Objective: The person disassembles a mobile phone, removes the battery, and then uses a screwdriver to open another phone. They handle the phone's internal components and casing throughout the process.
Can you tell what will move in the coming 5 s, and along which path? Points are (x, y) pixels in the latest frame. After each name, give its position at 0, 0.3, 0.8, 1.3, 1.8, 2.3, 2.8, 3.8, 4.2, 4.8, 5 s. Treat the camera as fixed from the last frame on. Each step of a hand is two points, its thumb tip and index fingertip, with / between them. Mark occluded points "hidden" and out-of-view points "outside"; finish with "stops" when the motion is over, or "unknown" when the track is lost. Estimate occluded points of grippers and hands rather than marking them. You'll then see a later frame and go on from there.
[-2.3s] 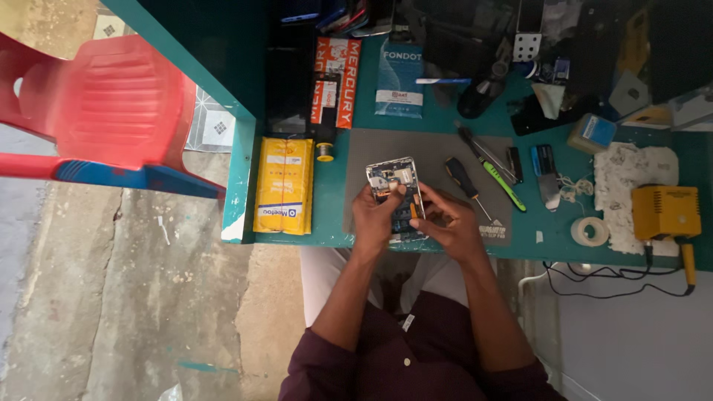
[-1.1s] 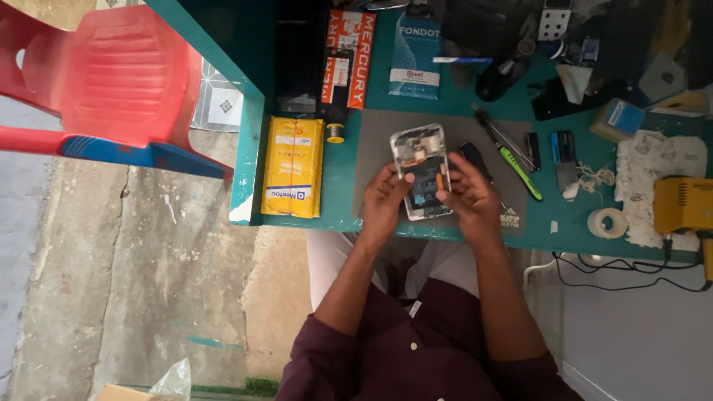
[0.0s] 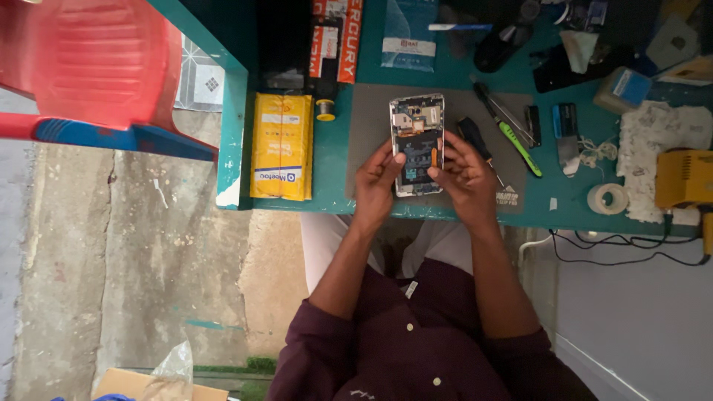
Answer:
opened white-framed smartphone: (418, 145) (416, 146) (416, 145) (417, 147) (425, 149) (428, 151) (424, 150) (427, 154) (426, 151) (424, 154) (420, 160)
left hand: (403, 157)/(405, 135) (402, 157)/(404, 135) (403, 158)/(403, 135) (402, 159)/(404, 135) (409, 166)/(394, 134) outside outside unknown
right hand: (429, 171)/(444, 133) (428, 173)/(442, 134) (428, 172)/(442, 134) (428, 172)/(440, 136) (439, 173)/(451, 139) (444, 174)/(455, 139) (442, 172)/(452, 139) (443, 176)/(455, 143) (444, 175)/(455, 141) (438, 173)/(449, 139) (435, 177)/(446, 144)

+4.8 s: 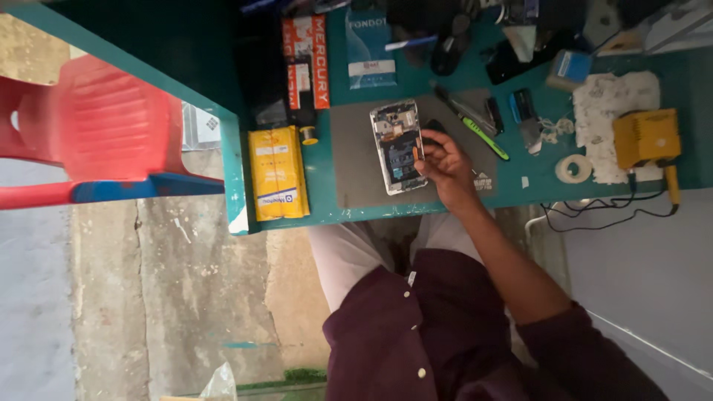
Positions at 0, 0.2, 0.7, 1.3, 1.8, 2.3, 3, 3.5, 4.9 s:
left hand: (310, 294)/(322, 280) (304, 269)/(316, 255) (309, 268)/(321, 254) (358, 225)/(358, 212) (408, 198)/(368, 131) (399, 188)/(369, 132) (387, 163)/(380, 142) stops
right hand: (414, 163)/(420, 130) (412, 167)/(418, 135) (417, 167)/(422, 134) (419, 159)/(431, 125) (416, 160)/(427, 124) (411, 161)/(419, 126) (401, 157)/(411, 128) (398, 146)/(408, 137) (389, 174)/(402, 137)

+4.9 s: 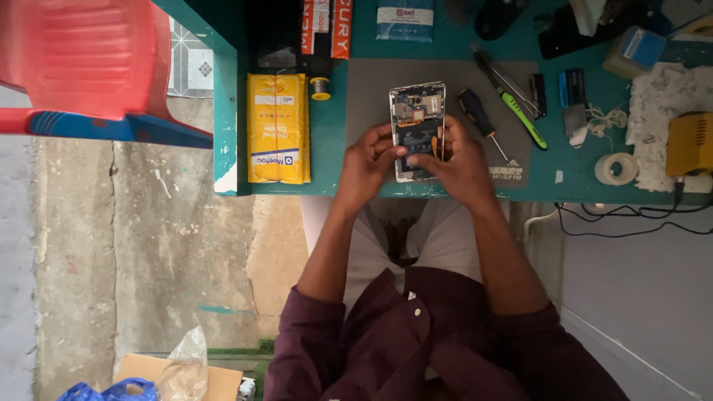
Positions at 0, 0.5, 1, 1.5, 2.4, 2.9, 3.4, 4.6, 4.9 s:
right hand: (408, 161)/(427, 120) (420, 141)/(431, 120) (424, 137)/(428, 123) (424, 136)/(429, 126) (426, 142)/(426, 121) (423, 142)/(423, 123) (427, 144)/(426, 126) stops

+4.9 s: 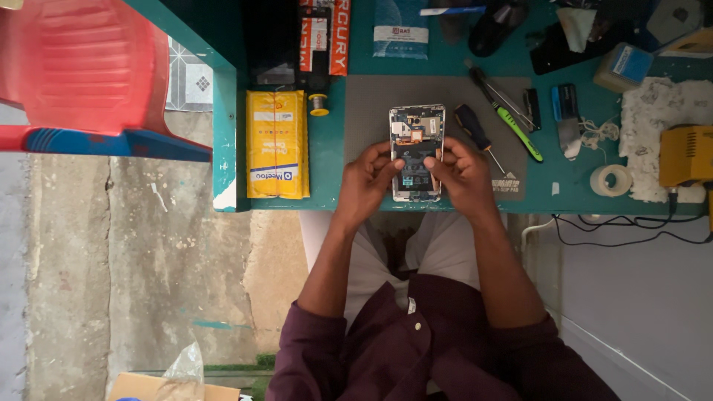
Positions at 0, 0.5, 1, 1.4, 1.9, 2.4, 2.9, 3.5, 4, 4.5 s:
opened white-framed smartphone: (417, 153) (416, 154) (419, 160) (414, 163) (413, 162) (415, 160) (405, 146) (403, 145) (413, 138) (423, 131)
left hand: (401, 163)/(398, 144) (401, 163)/(398, 146) (400, 166)/(402, 152) (398, 166)/(402, 153) (397, 166)/(401, 153) (398, 166)/(399, 153) (393, 162)/(391, 147) (392, 162)/(388, 143) (386, 152)/(384, 132) (333, 80)/(308, 71)
right hand: (428, 161)/(427, 140) (427, 162)/(427, 143) (445, 144)/(437, 132) (431, 145)/(434, 129) (432, 145)/(434, 125) (436, 137)/(437, 121) (423, 165)/(426, 141) (416, 180)/(428, 136) (428, 177)/(438, 133) (430, 172)/(445, 127)

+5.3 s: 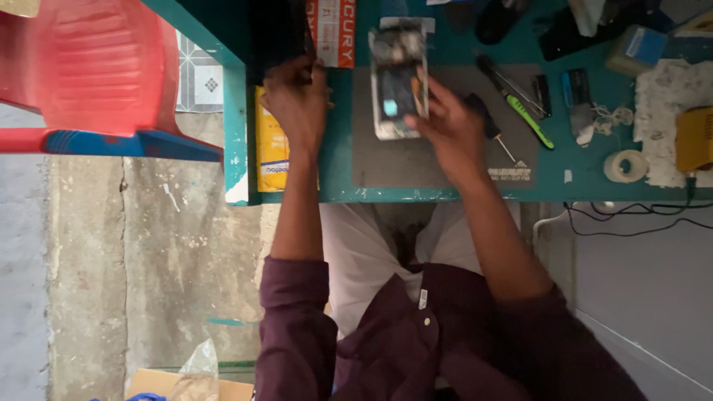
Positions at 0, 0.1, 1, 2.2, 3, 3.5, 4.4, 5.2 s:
opened white-framed smartphone: (399, 84) (381, 52) (329, 17) (327, 40) stops
black phone inner frame cover: (290, 39) (292, 35) (308, 33) (316, 57) (329, 74) stops
opened dark smartphone with silver interior: hidden hidden hidden hidden hidden hidden outside (409, 122)
left hand: (319, 66)/(309, 63) (319, 67)/(310, 62) (327, 66)/(314, 63) (328, 71)/(315, 70) (394, 13)/(396, 0) outside outside (365, 150)/(365, 145)
right hand: (407, 123)/(426, 78) (388, 94)/(405, 49) (333, 47)/(343, 15) (458, 293)/(460, 290) (405, 223)/(412, 220) (408, 216)/(413, 204) (407, 223)/(413, 207) (410, 218)/(413, 210)

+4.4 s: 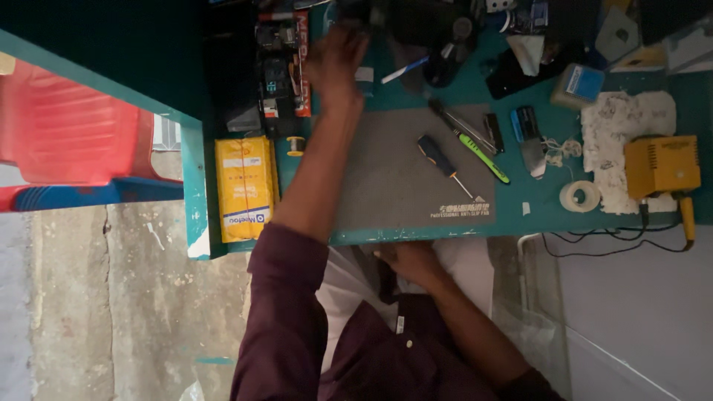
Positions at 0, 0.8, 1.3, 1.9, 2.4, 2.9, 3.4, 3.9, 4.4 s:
black keypad phone: hidden (355, 118) (375, 151) (375, 151) (377, 150) (427, 176) stops
opened dark smartphone with silver interior: (359, 13) (360, 164) (373, 189) (362, 184) (359, 185) (364, 175) (366, 180) stops
black phone part with SIM slots and label: hidden (349, 154) (360, 180) (348, 175) (348, 177) (358, 168) (355, 168) (342, 164) (347, 169)
left hand: (338, 35)/(340, 30) (321, 192)/(320, 188) (323, 201)/(326, 191) (352, 211)/(312, 175) (357, 211)/(322, 178) (358, 196)/(336, 170) (355, 191)/(331, 173) (341, 188)/(323, 169) (350, 193)/(324, 170)
right hand: (376, 254)/(384, 235) (380, 248)/(384, 238) (405, 277)/(411, 241) (398, 203)/(408, 168) (375, 175)/(387, 132) (442, 185)/(423, 175) (452, 185)/(429, 176) stops

